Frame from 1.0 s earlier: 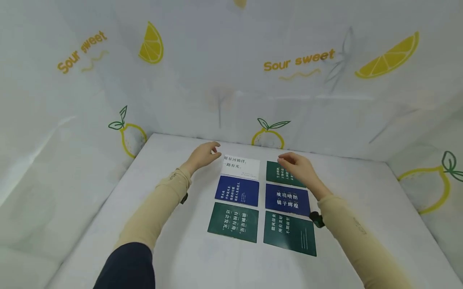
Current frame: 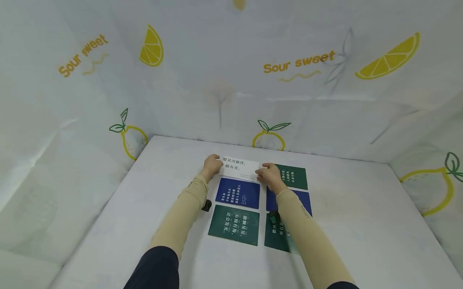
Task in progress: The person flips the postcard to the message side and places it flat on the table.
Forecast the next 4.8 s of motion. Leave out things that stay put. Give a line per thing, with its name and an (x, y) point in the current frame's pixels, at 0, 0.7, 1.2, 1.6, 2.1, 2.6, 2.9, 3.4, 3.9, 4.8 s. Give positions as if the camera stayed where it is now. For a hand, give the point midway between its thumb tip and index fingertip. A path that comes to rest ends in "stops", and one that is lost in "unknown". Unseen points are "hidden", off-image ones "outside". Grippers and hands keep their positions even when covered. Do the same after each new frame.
white postcard with dark text: (240, 169) (243, 161) (245, 158) (243, 164) (242, 169) stops
left hand: (225, 160) (229, 159) (231, 153) (232, 163) (232, 165) (233, 165) (238, 158) (260, 160) (270, 164) (270, 168)
right hand: (266, 168) (268, 165) (271, 159) (263, 167) (263, 172) (263, 169) (271, 158) (303, 159) (322, 170) (315, 174)

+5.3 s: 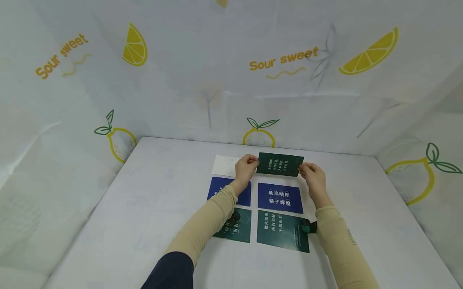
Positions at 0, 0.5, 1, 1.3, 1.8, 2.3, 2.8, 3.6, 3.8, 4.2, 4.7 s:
blue postcard with small text: (222, 188) (222, 188) (222, 188) (222, 188) (222, 188) (222, 188) (222, 188) (229, 190) (229, 187) (230, 183) (229, 180)
left hand: (264, 161) (267, 167) (267, 171) (266, 172) (268, 169) (251, 165) (228, 181) (214, 189) (215, 187) (214, 181) (211, 174)
right hand: (307, 165) (304, 168) (299, 174) (299, 174) (302, 171) (290, 169) (260, 185) (256, 191) (257, 190) (258, 185) (258, 181)

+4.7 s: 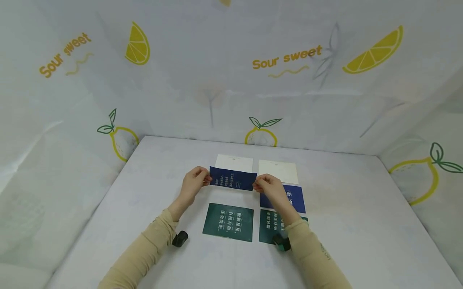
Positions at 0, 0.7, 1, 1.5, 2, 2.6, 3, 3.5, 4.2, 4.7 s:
blue postcard with small text: (232, 179) (232, 186) stops
blue postcard with large text: (290, 197) (290, 197) (290, 197) (290, 197) (290, 197) (290, 197) (283, 196) (284, 196) (282, 193) (284, 188)
left hand: (214, 174) (220, 186) (218, 188) (219, 187) (223, 182) (259, 186) (273, 193) (271, 191) (266, 188) (267, 181)
right hand: (261, 181) (256, 191) (252, 194) (252, 194) (251, 188) (285, 185) (309, 193) (312, 198) (310, 199) (313, 190)

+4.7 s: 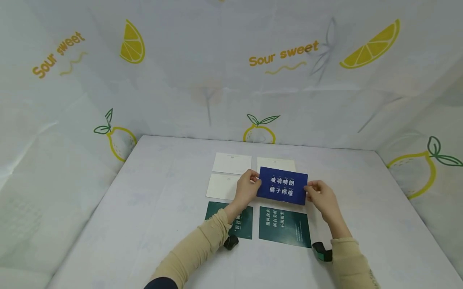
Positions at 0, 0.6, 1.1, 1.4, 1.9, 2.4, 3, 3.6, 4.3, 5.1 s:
green postcard with white text: (236, 223) (236, 223) (236, 223) (236, 223) (236, 223) (236, 223) (236, 223) (236, 223) (227, 220) (229, 209)
left hand: (266, 179) (268, 178) (270, 188) (269, 191) (266, 196) (269, 194) (256, 187) (225, 198) (215, 202) (215, 199)
right hand: (312, 186) (316, 184) (313, 191) (307, 196) (305, 198) (303, 196) (282, 196) (259, 210) (259, 211) (264, 204)

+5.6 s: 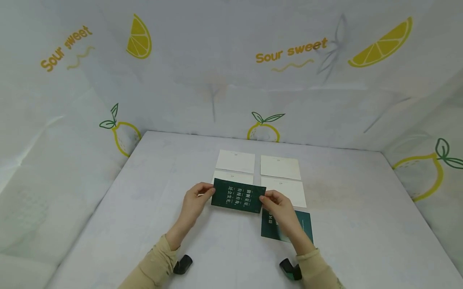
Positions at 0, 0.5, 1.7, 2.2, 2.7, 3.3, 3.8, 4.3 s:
green postcard with white text: (238, 196) (238, 195) (226, 213) stops
green postcard with white text: (279, 227) (279, 227) (279, 227) (279, 227) (279, 227) (290, 224) (289, 222) (292, 217)
left hand: (220, 190) (220, 194) (213, 209) (214, 210) (240, 201) (274, 219) (271, 216) (268, 209)
right hand: (267, 199) (268, 197) (252, 216) (252, 216) (268, 207) (318, 222) stops

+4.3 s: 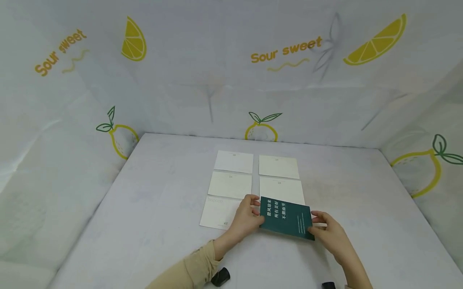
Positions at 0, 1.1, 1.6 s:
green postcard with white text: (287, 218) (292, 199) (289, 213)
left hand: (266, 209) (269, 196) (273, 210)
right hand: (317, 221) (324, 207) (317, 213)

